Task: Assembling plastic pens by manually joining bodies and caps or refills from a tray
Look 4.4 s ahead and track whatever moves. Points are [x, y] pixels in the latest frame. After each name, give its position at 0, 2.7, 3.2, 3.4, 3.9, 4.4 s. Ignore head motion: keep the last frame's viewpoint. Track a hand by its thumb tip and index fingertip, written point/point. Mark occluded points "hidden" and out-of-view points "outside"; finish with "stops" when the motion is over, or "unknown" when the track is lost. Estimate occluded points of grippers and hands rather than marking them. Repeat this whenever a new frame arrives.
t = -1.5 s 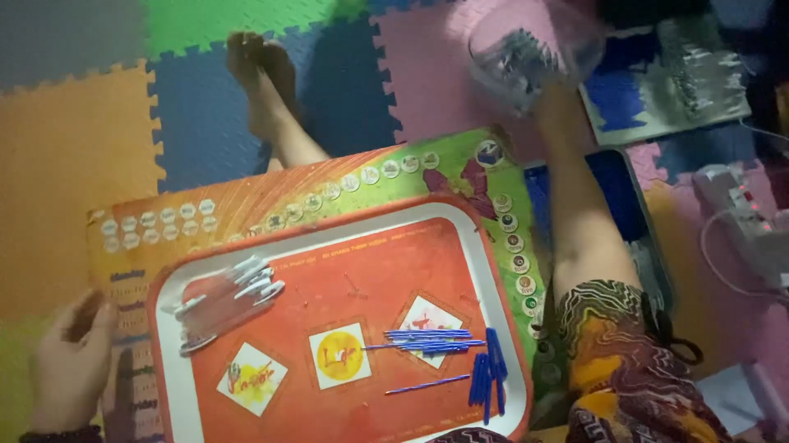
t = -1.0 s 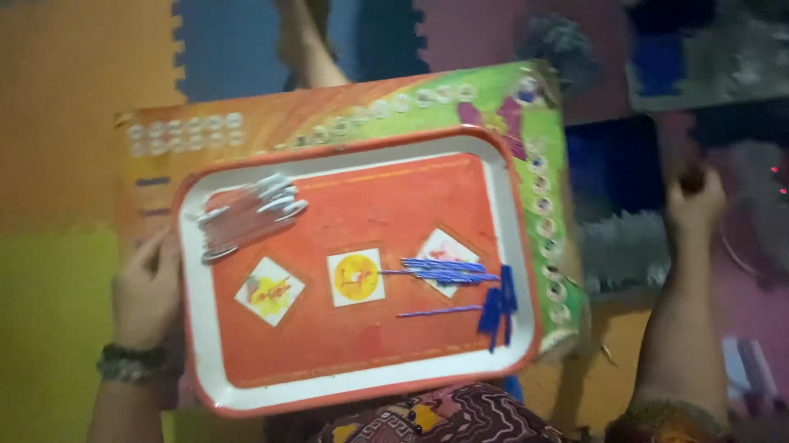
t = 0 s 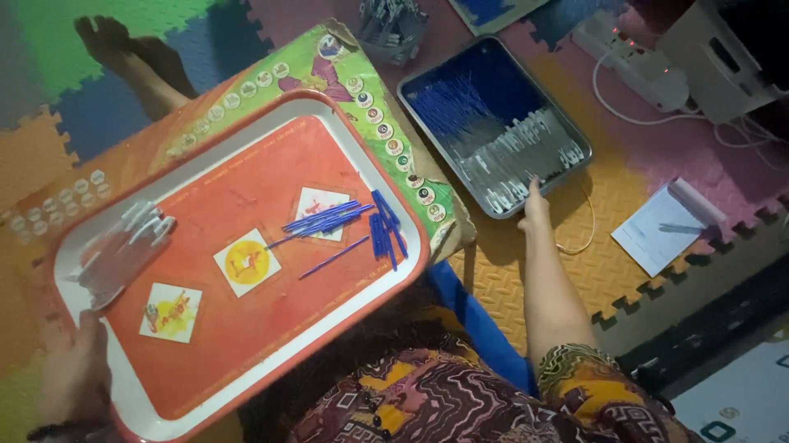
orange tray with white rim: [240, 265] [373, 149] [419, 102] [439, 81] [495, 23] [261, 58]
metal tray of pen parts: [496, 127] outside [250, 281] [262, 269] [293, 234] [276, 252]
left hand: [86, 316]/[96, 328] outside [138, 330]/[162, 326] [177, 280]/[175, 274] [194, 184]/[206, 144] [34, 78]/[83, 55]
right hand: [537, 175]/[521, 186] [507, 137]/[507, 140] unknown

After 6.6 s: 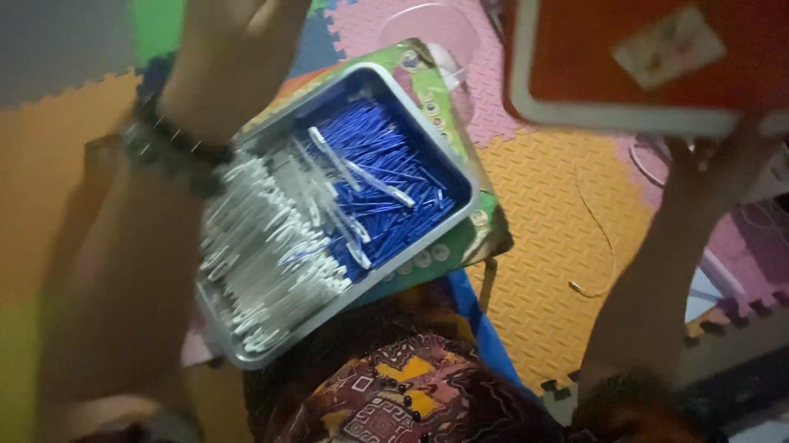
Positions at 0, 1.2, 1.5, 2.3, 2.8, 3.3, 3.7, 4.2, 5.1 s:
orange tray with white rim: [653, 62] [540, 172] [530, 167] [530, 167] hidden hidden hidden hidden hidden
metal tray of pen parts: [327, 215] [327, 215] [327, 215] [327, 215] [327, 215] [327, 215] [327, 215] [353, 195] [325, 215]
colorful folding lap table: [308, 203] [308, 203] [304, 211] [302, 213] [288, 205] [185, 269] [185, 269] [185, 269] [316, 195]
clear plastic tub: [429, 43] [429, 43] [429, 43] [429, 43] [492, 102] [155, 193] outside [116, 384] [109, 391]
right hand: [768, 132]/[758, 107] [605, 224]/[621, 229] [482, 185]/[480, 186] [432, 82]/[431, 63] [518, 118]/[506, 103] [384, 155]/[370, 152] [358, 252]/[349, 224] [401, 292]/[391, 280] [524, 194]/[522, 181]

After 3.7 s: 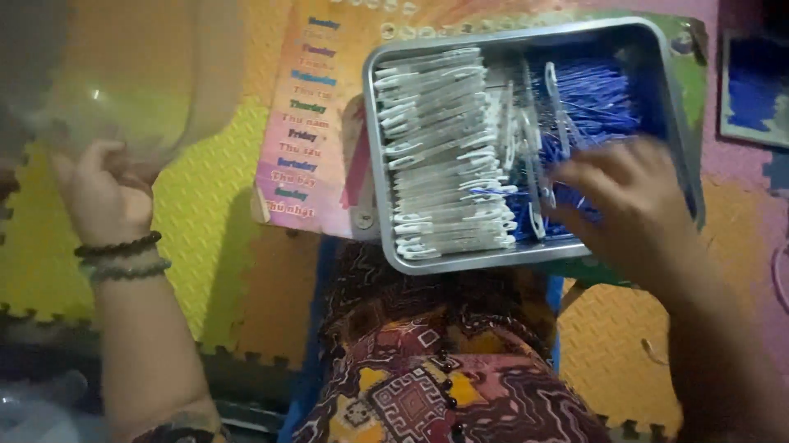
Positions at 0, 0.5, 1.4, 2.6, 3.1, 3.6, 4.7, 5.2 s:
metal tray of pen parts: [530, 145] [539, 145] [580, 153] stops
colorful folding lap table: [481, 129] [481, 129] [538, 127] [559, 126] stops
clear plastic tub: [129, 80] [221, 200] [297, 201] stops
clear pen barrel with white clip: hidden hidden hidden [540, 145] [556, 147] [548, 152] [549, 153] [544, 175]
left hand: [114, 151]/[63, 116] [229, 213]/[211, 209] [274, 173]/[270, 160] [540, 162]/[548, 140] [550, 151]/[577, 109] [552, 145]/[559, 121] [551, 148]/[568, 107] [552, 171]/[573, 140]
right hand: [543, 204]/[555, 172] [529, 262]/[531, 246] [693, 235]/[692, 221] [602, 214]/[596, 215] [606, 144]/[614, 135] [586, 94]/[592, 79] [604, 128]/[605, 122] [701, 66]/[710, 49]

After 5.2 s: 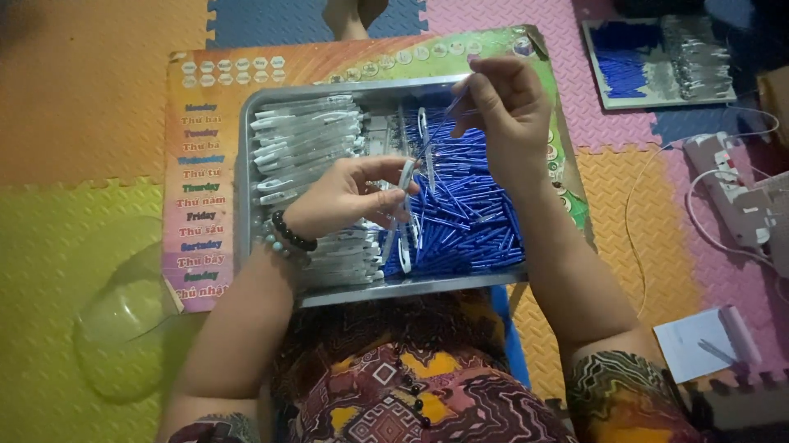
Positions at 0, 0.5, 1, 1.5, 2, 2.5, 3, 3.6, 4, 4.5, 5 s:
clear pen barrel with white clip: [398, 203] [397, 203] [393, 191] [382, 180] [394, 197] [391, 191] [391, 185] [398, 199] [400, 201] stops
thin blue ink refill: [449, 113] [432, 126] hidden hidden hidden hidden hidden hidden hidden hidden hidden
blue pen plunger: hidden hidden hidden hidden [430, 142] [418, 140] [416, 121] [417, 146] [418, 144] [414, 144] [414, 155]
left hand: [400, 199]/[415, 163] [399, 200]/[416, 167] [396, 184]/[404, 139] [385, 170]/[390, 125] [399, 189]/[407, 153] [396, 184]/[403, 143] [395, 181]/[402, 137] [401, 192]/[411, 156] [404, 192]/[415, 165] [402, 188]/[413, 164] [403, 190]/[415, 171]
right hand: [475, 83]/[477, 66] [453, 97]/[454, 82] [436, 119]/[433, 108] [489, 178]/[492, 169] [454, 148]/[451, 141] [442, 133]/[436, 123] [432, 131]/[421, 122] [424, 140]/[416, 125] [432, 123]/[425, 113] [424, 134]/[413, 128] [420, 152]/[412, 148]

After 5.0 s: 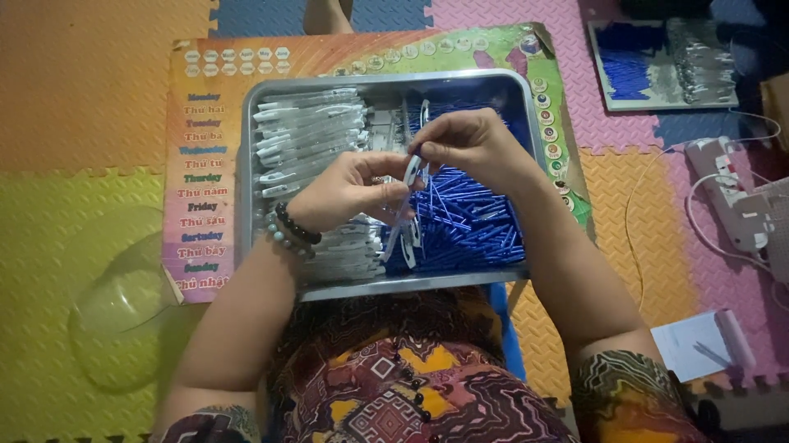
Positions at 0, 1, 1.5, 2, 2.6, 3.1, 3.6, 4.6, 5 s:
clear pen barrel with white clip: [403, 201] [401, 210] [401, 209] [101, 177] hidden hidden hidden hidden hidden
clear pen barrel with white clip: hidden hidden hidden hidden hidden hidden [378, 153] [399, 183] [399, 182]
left hand: [404, 185]/[417, 166] [403, 192]/[418, 173] [402, 192]/[417, 172] [104, 171]/[68, 131] [88, 230]/[62, 209] [382, 174]/[388, 177] [368, 148]/[369, 136] [407, 180]/[416, 150] [406, 180]/[414, 150]
right hand: [422, 148]/[414, 143] [419, 161]/[414, 159] [420, 159]/[413, 155] [416, 162]/[410, 153] [429, 146]/[429, 143] [434, 158]/[440, 153] [437, 156]/[445, 152] [428, 132]/[426, 126] [428, 132]/[423, 127]

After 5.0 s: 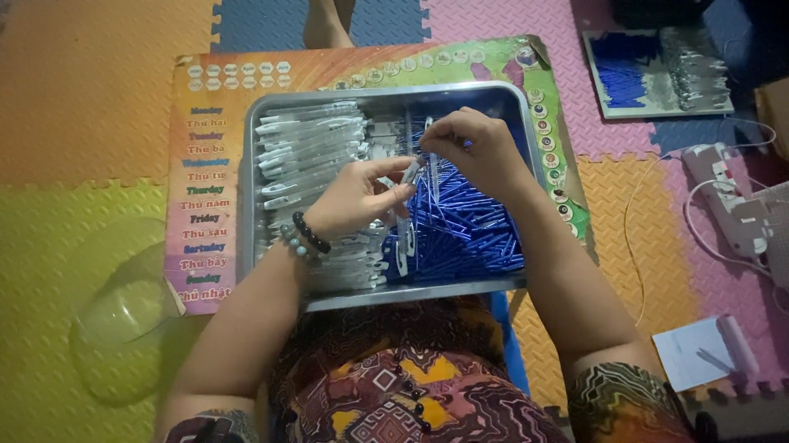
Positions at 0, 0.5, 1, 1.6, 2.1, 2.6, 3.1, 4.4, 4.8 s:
clear pen barrel with white clip: [401, 191] [379, 162] [347, 156] [400, 201] [401, 193] [393, 183] [389, 182] [405, 199] [405, 196]
thin blue ink refill: hidden hidden [365, 227] [473, 91] [419, 135] hidden hidden hidden hidden
left hand: [407, 189]/[415, 158] [388, 151]/[395, 124] [340, 124]/[342, 84] [408, 188]/[418, 159] [408, 180]/[416, 153] [401, 166]/[404, 132] [396, 165]/[397, 130] [408, 183]/[416, 159] [407, 182]/[414, 161]
right hand: [429, 141]/[424, 136] [407, 159]/[403, 154] [353, 242]/[360, 231] [476, 91]/[498, 64] [417, 136]/[422, 112] [420, 183]/[411, 181] [415, 189]/[414, 192] [429, 126]/[428, 114] [421, 135]/[419, 132]

